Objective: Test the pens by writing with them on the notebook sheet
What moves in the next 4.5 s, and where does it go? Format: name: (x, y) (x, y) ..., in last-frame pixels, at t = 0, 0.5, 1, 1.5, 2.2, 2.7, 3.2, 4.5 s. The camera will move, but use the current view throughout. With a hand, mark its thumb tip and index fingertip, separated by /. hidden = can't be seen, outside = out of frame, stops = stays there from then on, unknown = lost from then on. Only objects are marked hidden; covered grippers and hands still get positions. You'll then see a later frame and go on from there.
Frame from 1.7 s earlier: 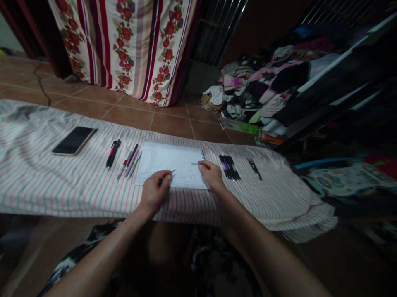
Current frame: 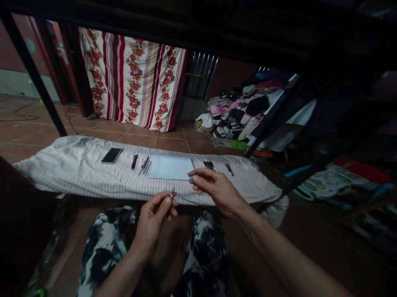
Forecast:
blue pen with red grip: (167, 200) (165, 214) (172, 213) (178, 214) (179, 214) (175, 213) (176, 213) (173, 218)
small silver pen tip cone: (190, 178) (181, 195) (182, 198) (186, 202) (187, 206) stops
left hand: (172, 197)/(175, 194) (171, 215)/(173, 208) (179, 214)/(180, 208) (185, 214)/(186, 208) stops
right hand: (191, 178)/(188, 175) (182, 197)/(181, 188) (185, 199)/(182, 191) (187, 201)/(184, 194) (190, 206)/(185, 200) (186, 206)/(183, 201) (186, 207)/(184, 201) (187, 208)/(184, 204)

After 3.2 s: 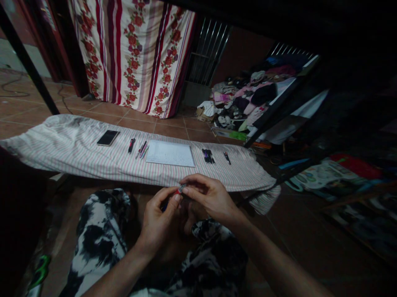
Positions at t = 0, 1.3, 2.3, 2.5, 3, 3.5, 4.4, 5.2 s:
blue pen with red grip: (172, 196) (169, 200) (170, 202) (170, 203) (177, 206) (175, 208) (169, 208) (170, 209)
small silver pen tip cone: (181, 188) (182, 190) (182, 197) (182, 198) hidden hidden (181, 201) (182, 204)
left hand: (182, 195)/(184, 190) (181, 196)/(183, 191) (179, 203)/(183, 199) (178, 203)/(182, 199) (180, 210)/(185, 206) (179, 210)/(185, 204) (179, 205)/(182, 202) (181, 208)/(185, 204)
right hand: (183, 189)/(181, 184) (183, 191)/(181, 187) (186, 198)/(180, 197) (185, 198)/(182, 199) (182, 198)/(190, 213) (181, 194)/(184, 212) (185, 199)/(181, 199) (184, 200)/(186, 205)

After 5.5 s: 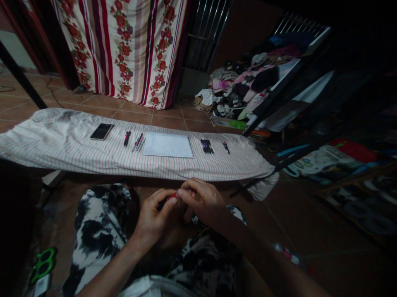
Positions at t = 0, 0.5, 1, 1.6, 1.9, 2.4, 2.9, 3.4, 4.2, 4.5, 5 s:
left hand: (177, 199)/(180, 195) (177, 199)/(180, 195) (181, 205)/(180, 201) (178, 204)/(178, 203) stops

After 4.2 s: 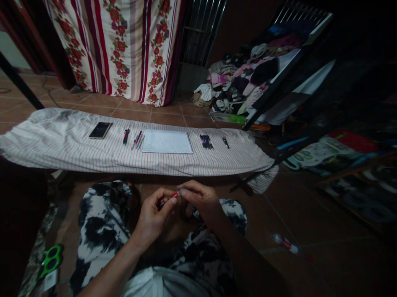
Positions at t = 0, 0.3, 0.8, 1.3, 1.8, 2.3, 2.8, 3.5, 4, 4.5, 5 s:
blue pen with red grip: (167, 199) (166, 199) (167, 199) (167, 199) (167, 199) (167, 198) (167, 195) (156, 189) (159, 192) (163, 199) (164, 199)
small silver pen tip cone: (180, 192) (180, 190) (180, 191) (180, 192) (180, 190) (180, 191) (177, 187) (144, 165) (149, 170) (155, 172) (157, 169)
left hand: (177, 198)/(177, 199) (178, 197)/(177, 198) (178, 198)/(177, 199) (178, 198)/(177, 198) (178, 198)/(177, 199) (178, 198)/(177, 199) (178, 195)/(176, 195) (151, 172)/(151, 171) (153, 174)/(153, 175) (156, 181)/(160, 177) (161, 179)/(164, 177)
right hand: (181, 191)/(177, 190) (180, 192)/(176, 187) (180, 191)/(179, 189) (181, 192)/(177, 189) (182, 190)/(177, 185) (181, 191)/(177, 189) (181, 190)/(178, 178) (165, 207)/(165, 197) (167, 211)/(165, 197) (169, 219)/(164, 207) (167, 224)/(165, 212)

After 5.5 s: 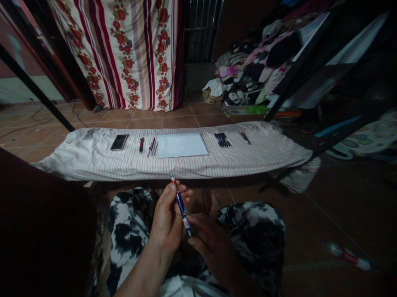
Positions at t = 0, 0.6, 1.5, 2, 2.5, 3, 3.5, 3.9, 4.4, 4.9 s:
blue pen with red grip: (182, 208) (185, 211) (186, 207) (213, 210) (196, 156) (187, 129) (170, 133) (172, 135) stops
small silver pen tip cone: (172, 176) (175, 177) (172, 179) (191, 183) (181, 147) (175, 128) (162, 137) (164, 140) stops
left hand: (176, 187)/(178, 184) (182, 188)/(182, 187) (180, 185)/(180, 186) (199, 190)/(200, 190) (194, 169)/(198, 169) (177, 145)/(178, 142) (169, 152)/(169, 148) stops
right hand: (190, 235)/(185, 220) (194, 236)/(188, 224) (194, 239)/(195, 220) (205, 214)/(205, 200) unknown

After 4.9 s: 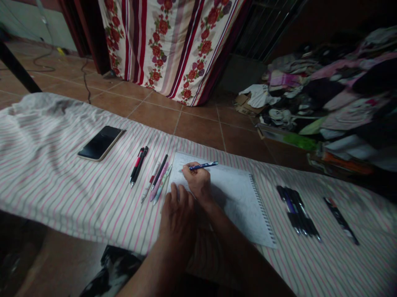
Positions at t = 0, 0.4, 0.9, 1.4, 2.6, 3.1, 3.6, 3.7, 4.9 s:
blue pen with red grip: (200, 167) (198, 166) (219, 164) (280, 199) (315, 215) (312, 216) hidden hidden (328, 228)
small silver pen tip cone: (181, 171) (180, 171) (192, 171) (247, 209) hidden hidden hidden hidden hidden
left hand: (189, 207)/(189, 192) (188, 207)/(189, 193) (188, 208)/(190, 201) (213, 215)/(210, 203) (225, 223)/(226, 213) (222, 222)/(223, 214) (213, 215)/(214, 212) (211, 213)/(212, 211) (133, 181)/(137, 181)
right hand: (185, 166)/(185, 170) (185, 166)/(185, 171) (201, 160)/(196, 168) (250, 198)/(248, 203) (316, 221)/(310, 220) (314, 222)/(310, 218) unknown

